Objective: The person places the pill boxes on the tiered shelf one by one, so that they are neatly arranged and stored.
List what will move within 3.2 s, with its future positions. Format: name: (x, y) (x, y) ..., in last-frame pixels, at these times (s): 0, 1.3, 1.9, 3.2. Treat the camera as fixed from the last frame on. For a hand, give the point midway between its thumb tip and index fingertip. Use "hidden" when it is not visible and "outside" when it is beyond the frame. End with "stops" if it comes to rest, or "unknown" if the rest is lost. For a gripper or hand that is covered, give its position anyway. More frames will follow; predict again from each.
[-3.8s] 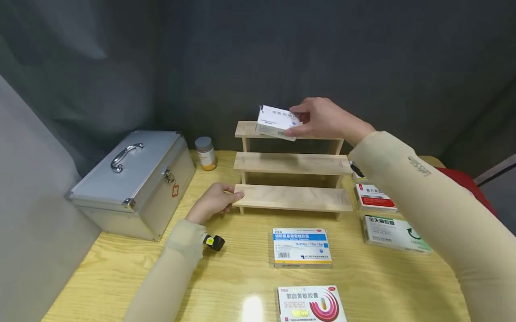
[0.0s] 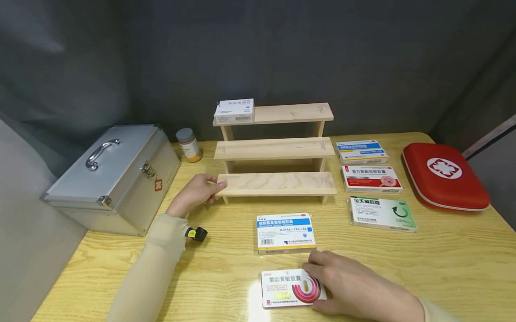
white pill box with magenta arcs: (293, 287) (294, 288) (305, 266) (294, 107)
right hand: (311, 286) (312, 290) (326, 263) (316, 111)

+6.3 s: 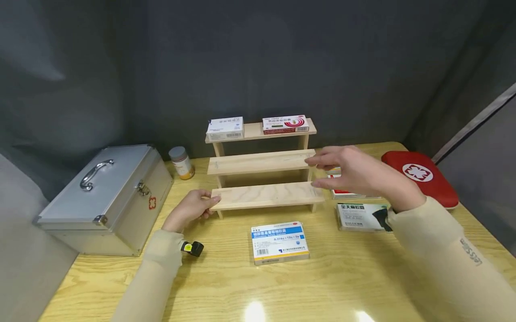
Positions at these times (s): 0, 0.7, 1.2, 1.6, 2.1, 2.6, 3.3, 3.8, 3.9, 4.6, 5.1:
blue and white pill box with yellow stripe: (279, 242) (279, 242) (280, 241) (280, 242) (280, 242) (281, 242) (280, 243) (280, 245) (280, 244) (274, 202) (248, 170)
right hand: (316, 176) (302, 229) (297, 237) (299, 237) (299, 238) (299, 238) (299, 239) (298, 240) (299, 239) (296, 201) (270, 169)

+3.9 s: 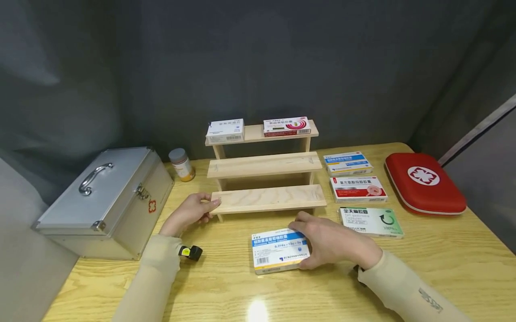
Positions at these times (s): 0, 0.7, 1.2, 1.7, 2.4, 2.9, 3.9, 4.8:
blue and white pill box with yellow stripe: (281, 250) (275, 207) (249, 173) (230, 166) stops
right hand: (300, 244) (297, 206) (270, 172) (253, 163) (252, 161) (252, 160) (327, 178) (389, 217)

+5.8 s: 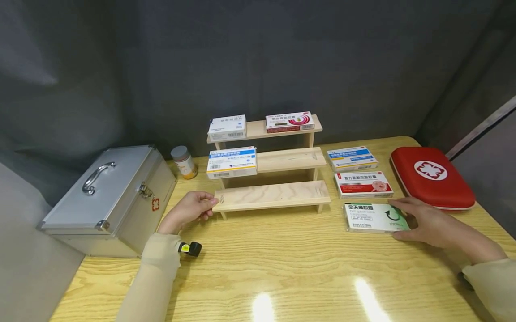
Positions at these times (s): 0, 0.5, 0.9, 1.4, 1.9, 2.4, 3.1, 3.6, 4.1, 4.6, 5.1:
green and white pill box: (377, 217) (377, 219) (379, 222) (373, 216) (361, 199) (333, 177) (299, 156) stops
right hand: (393, 219) (394, 221) (397, 226) (393, 220) (383, 204) (355, 181) (321, 157) (319, 156) stops

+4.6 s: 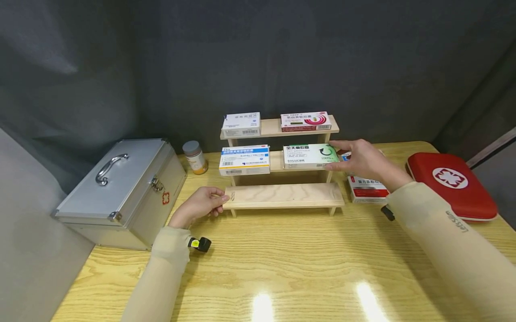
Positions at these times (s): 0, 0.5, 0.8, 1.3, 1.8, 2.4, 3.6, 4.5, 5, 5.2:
red and white pill box: (373, 189) (373, 189) (373, 189) (373, 189) (378, 188) (378, 188) (397, 202) (332, 229) (277, 211) (263, 208)
right hand: (332, 155) (332, 155) (340, 151) (382, 166) (394, 187) (393, 190) (414, 211) (349, 234) (298, 214) (285, 207)

